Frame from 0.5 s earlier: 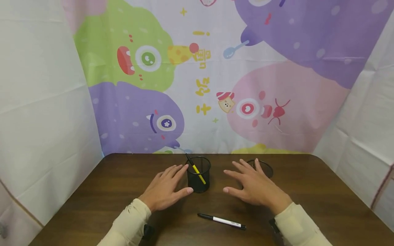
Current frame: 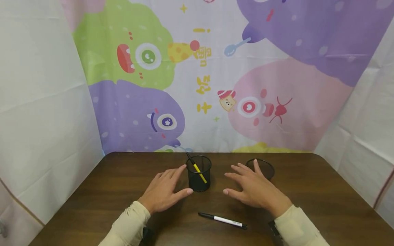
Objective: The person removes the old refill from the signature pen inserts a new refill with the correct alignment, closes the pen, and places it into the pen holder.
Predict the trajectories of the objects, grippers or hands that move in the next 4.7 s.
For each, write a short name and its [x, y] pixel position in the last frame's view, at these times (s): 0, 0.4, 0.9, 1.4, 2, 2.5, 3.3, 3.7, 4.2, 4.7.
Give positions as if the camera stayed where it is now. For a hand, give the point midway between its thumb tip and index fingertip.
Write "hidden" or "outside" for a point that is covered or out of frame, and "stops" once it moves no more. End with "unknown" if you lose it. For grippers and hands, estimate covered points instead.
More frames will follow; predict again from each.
left hand: [187, 174] [186, 178] [191, 183] [194, 190] [198, 193] [206, 198] [208, 207] [208, 211] [206, 211] [206, 206]
right hand: [221, 180] [221, 181] [221, 181] [220, 184] [217, 187] [218, 190] [221, 188] [219, 193] stops

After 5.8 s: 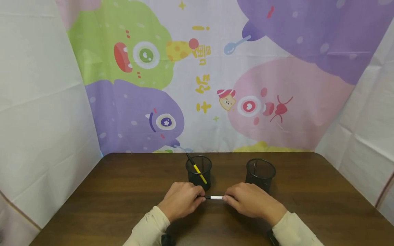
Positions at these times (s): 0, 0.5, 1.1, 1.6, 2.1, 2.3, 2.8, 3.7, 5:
black pen grip section with refill: [206, 197] [205, 195] [205, 192] [205, 191] [205, 190] [205, 190] [204, 191] stops
white pen barrel: [222, 198] [224, 198] [223, 192] stops
left hand: [202, 194] [201, 191] [202, 189] [202, 189] [202, 187] stops
right hand: [222, 197] [223, 196] [222, 190] [220, 190] [220, 192] [220, 191] stops

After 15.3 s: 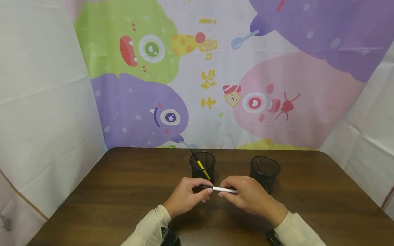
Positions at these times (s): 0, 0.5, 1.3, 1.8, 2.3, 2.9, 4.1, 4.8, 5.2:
black pen grip section with refill: [206, 187] [206, 186] [206, 186] [205, 186] [205, 186] [203, 185] [200, 183] stops
white pen barrel: [227, 190] [226, 189] [226, 188] [226, 188] [227, 188] [229, 187] [231, 185] stops
left hand: [211, 185] [211, 185] [210, 185] [210, 185] [209, 184] [207, 183] [204, 182] [203, 181] [202, 180]
right hand: [217, 189] [217, 187] [218, 188] [219, 187] [219, 187] [220, 186] [222, 185] stops

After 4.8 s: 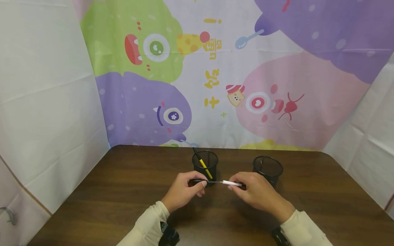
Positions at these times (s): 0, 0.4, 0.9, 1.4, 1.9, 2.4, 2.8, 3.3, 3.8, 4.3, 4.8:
white pen barrel: [235, 184] [235, 183] [236, 184] [236, 188] [238, 194] [239, 196] [239, 196] [237, 199] stops
right hand: [226, 183] [227, 183] [228, 184] [228, 188] [231, 194] [233, 197] [233, 196] [234, 194] [233, 193] [227, 190] [223, 184]

